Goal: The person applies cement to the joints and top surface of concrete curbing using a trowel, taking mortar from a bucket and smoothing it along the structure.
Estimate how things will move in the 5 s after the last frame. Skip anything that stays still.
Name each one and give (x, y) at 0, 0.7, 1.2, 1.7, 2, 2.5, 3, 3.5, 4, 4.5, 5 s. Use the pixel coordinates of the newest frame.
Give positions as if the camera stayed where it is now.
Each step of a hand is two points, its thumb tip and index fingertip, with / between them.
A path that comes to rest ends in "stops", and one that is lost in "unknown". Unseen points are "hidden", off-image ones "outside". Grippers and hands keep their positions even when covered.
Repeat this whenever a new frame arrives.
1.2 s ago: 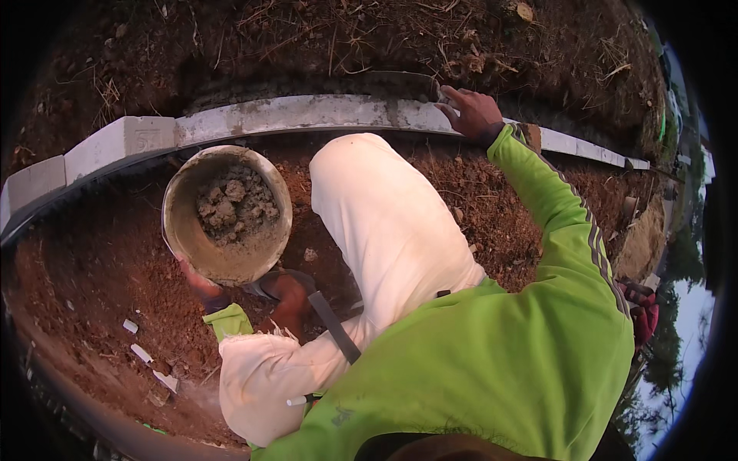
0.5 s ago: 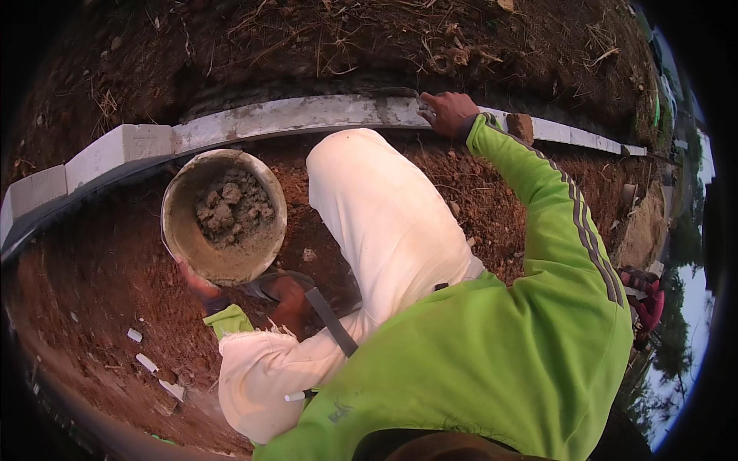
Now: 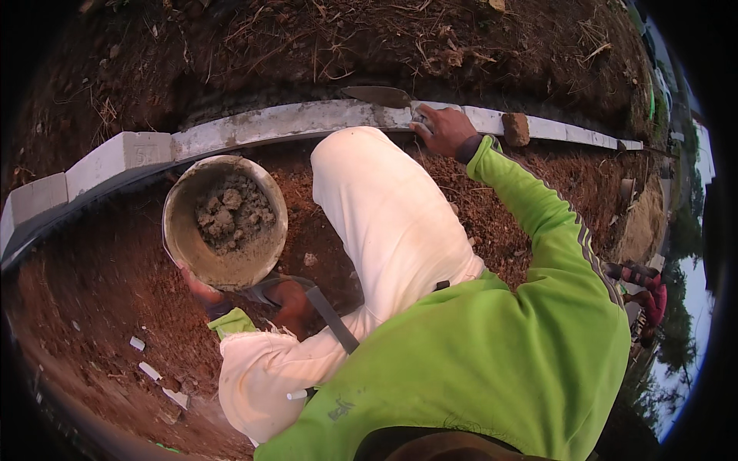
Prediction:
round mortar bucket: (225, 222) (226, 224) (226, 239) (225, 233) (228, 231) (231, 229) (231, 230) (225, 239) (219, 240) (218, 236) (213, 235)
metal hand trowel: (392, 99) (432, 100) (212, 189) (227, 240) (228, 191) (259, 249) (244, 249) (308, 149) (449, 83) (463, 110) (480, 133)
left hand: (179, 266)/(183, 244) (185, 257)/(186, 241) (195, 271)/(188, 254) (186, 253)/(187, 239) (190, 253)/(192, 240) (182, 260)/(189, 244) (176, 270)/(183, 245) (180, 270)/(182, 253) (177, 274)/(181, 257) (175, 269)/(180, 253) (177, 265)/(181, 252)
right hand: (415, 126)/(420, 110) (453, 126)/(458, 111) (260, 181)/(248, 160) (251, 211)/(243, 202) (260, 199)/(262, 180) (272, 253)/(284, 238) (257, 249)/(277, 247) (346, 147)/(356, 153) (473, 111)/(476, 94) (475, 136)/(479, 124) (494, 151)/(498, 140)

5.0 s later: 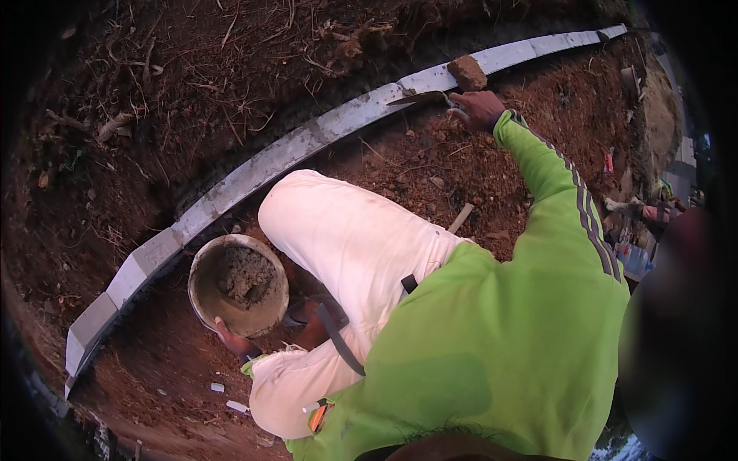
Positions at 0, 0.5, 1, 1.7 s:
metal hand trowel: (429, 98) (341, 106) (226, 269) (272, 272)
left hand: (217, 320)/(219, 308) (217, 313)/(215, 302) (219, 301)/(221, 288) (224, 309)/(217, 294)
right hand: (451, 109)/(452, 95) (378, 128)/(372, 107) (249, 258)/(245, 251) (282, 266)/(288, 245)

